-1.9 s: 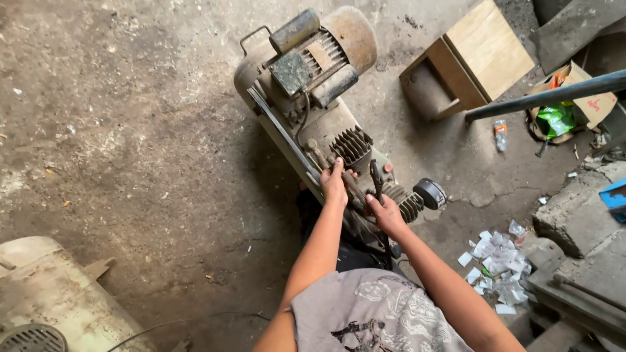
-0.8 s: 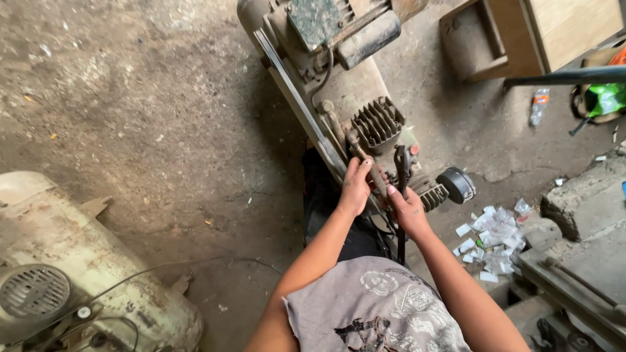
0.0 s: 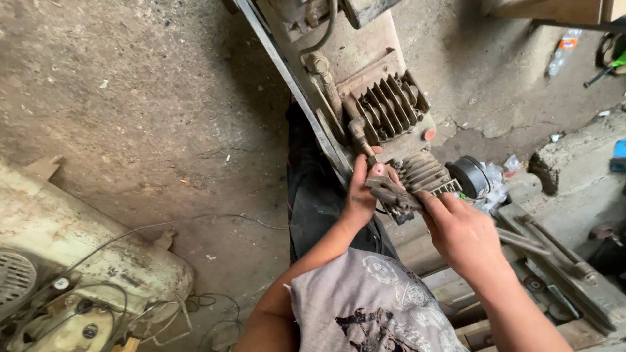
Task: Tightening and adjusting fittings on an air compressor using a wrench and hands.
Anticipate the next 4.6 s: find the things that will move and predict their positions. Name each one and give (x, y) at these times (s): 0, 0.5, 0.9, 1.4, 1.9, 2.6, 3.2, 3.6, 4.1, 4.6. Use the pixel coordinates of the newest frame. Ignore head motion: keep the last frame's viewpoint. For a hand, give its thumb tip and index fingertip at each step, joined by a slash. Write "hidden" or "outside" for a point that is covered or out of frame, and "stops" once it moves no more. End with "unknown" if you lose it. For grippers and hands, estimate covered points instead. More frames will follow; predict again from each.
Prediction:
dark adjustable wrench: (445, 213) (449, 188) (454, 191) (421, 194) (434, 178) (447, 182) (415, 202) (414, 200) (414, 205) (414, 205)
left hand: (378, 164)/(380, 150) (382, 165)/(379, 148) (383, 163)/(379, 150) (370, 152)/(380, 141) (385, 169)/(390, 163) (382, 175)/(381, 179) (377, 151)/(383, 153) (375, 152)/(384, 145) (366, 149)/(379, 144) (376, 143)/(373, 148)
right hand: (425, 209)/(422, 195) (405, 183)/(396, 161) (408, 187)/(397, 164) (405, 185)/(409, 198) (425, 185)/(427, 193) (436, 182)/(441, 178) (395, 199)/(403, 203) stops

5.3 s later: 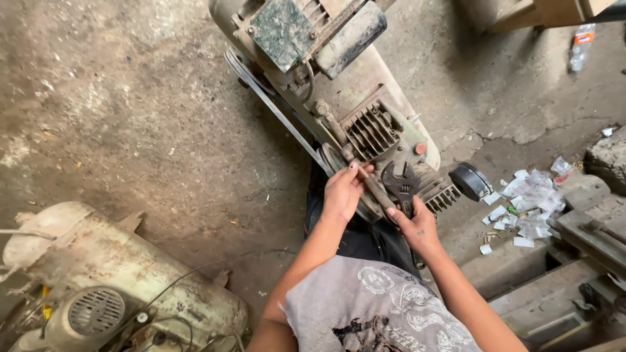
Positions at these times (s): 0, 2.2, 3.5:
left hand: (357, 161)/(358, 167) (342, 139)/(354, 150) (363, 145)/(350, 141)

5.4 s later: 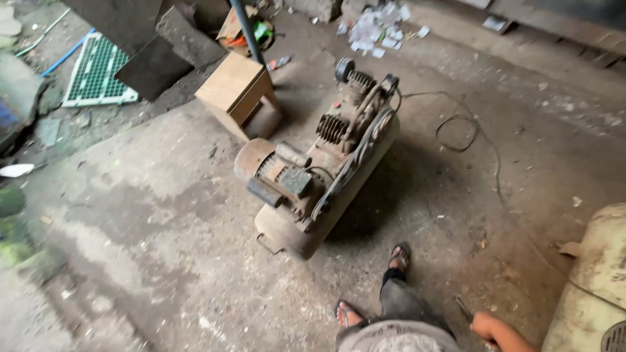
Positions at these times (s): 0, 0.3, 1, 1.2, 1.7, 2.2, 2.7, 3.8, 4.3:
dark adjustable wrench: (471, 320) (480, 328) outside outside outside outside outside (536, 196) (444, 126)
right hand: (456, 332)/(470, 337) (471, 330)/(482, 344) outside outside outside outside outside (533, 206)/(552, 209) (438, 134)/(450, 137)

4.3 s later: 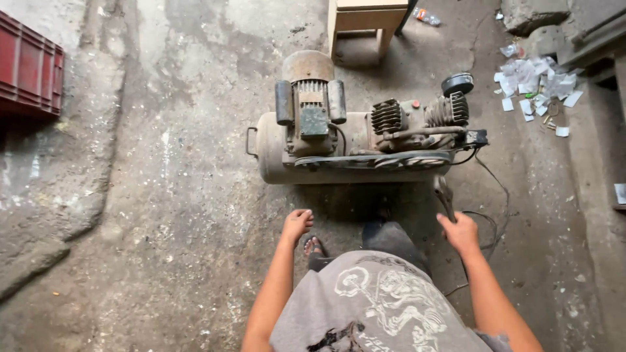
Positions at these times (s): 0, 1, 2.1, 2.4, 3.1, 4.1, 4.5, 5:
dark adjustable wrench: (451, 215) (441, 115) (440, 114) (438, 112) (440, 116) (440, 114) (447, 104) (426, 155)
left hand: (312, 210)/(310, 212) (392, 131)/(391, 128) (391, 128)/(397, 134) (391, 129)/(395, 126) (392, 132)/(396, 130) (391, 134)/(395, 138) (425, 127)/(419, 132) (346, 122)/(335, 117)
right hand: (438, 215)/(444, 227) (428, 120)/(441, 123) (429, 120)/(440, 122) (426, 119)/(438, 123) (430, 119)/(439, 123) (428, 117)/(439, 121) (444, 107)/(447, 105) (423, 161)/(422, 150)

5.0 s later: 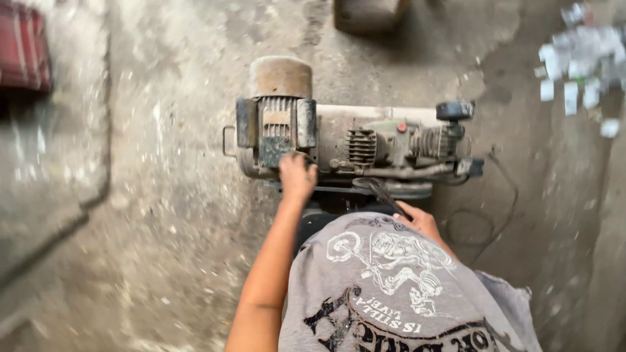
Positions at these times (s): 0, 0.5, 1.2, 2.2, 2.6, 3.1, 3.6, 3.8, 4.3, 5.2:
dark adjustable wrench: (399, 209) (363, 217) (367, 208) (355, 208) (365, 224) (367, 210) (373, 212) (376, 216) (369, 209) (365, 213)
left hand: (314, 166)/(303, 157) (298, 168)/(287, 129) stops
right hand: (393, 217)/(397, 201) (358, 212)/(367, 207) (363, 203)/(371, 199) (358, 185)/(356, 191) (364, 212)/(359, 219) (367, 198)/(361, 208) (373, 198)/(366, 210) (375, 202)/(368, 214) (370, 198)/(362, 208) (366, 199)/(357, 210)

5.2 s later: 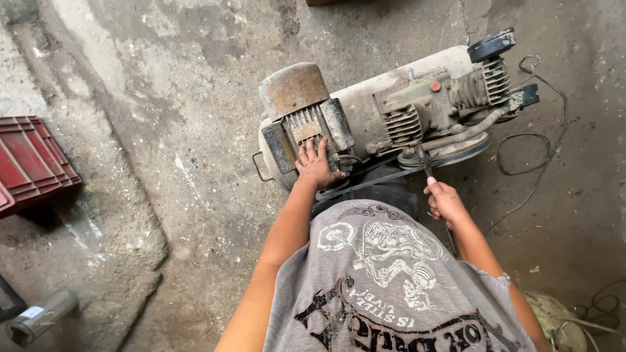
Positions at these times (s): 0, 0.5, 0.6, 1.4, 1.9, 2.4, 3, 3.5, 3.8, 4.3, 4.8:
dark adjustable wrench: (435, 194) (440, 211) (442, 213) (440, 205) (495, 219) (492, 136) (482, 125) stops
left hand: (345, 177)/(325, 140) (346, 175)/(325, 139) (347, 176)/(326, 140) (348, 178)/(327, 140) (400, 165)/(394, 157) (413, 146)/(413, 150) (420, 150)/(422, 144) (415, 147)/(422, 143) (421, 140)/(428, 138) (418, 140)/(426, 144) (414, 140)/(422, 141)
right hand: (431, 179)/(424, 193) (431, 203)/(425, 201) (433, 216)/(431, 211) (428, 199)/(426, 201) (482, 205)/(480, 219) (484, 137)/(484, 132) (467, 136)/(479, 133) stops

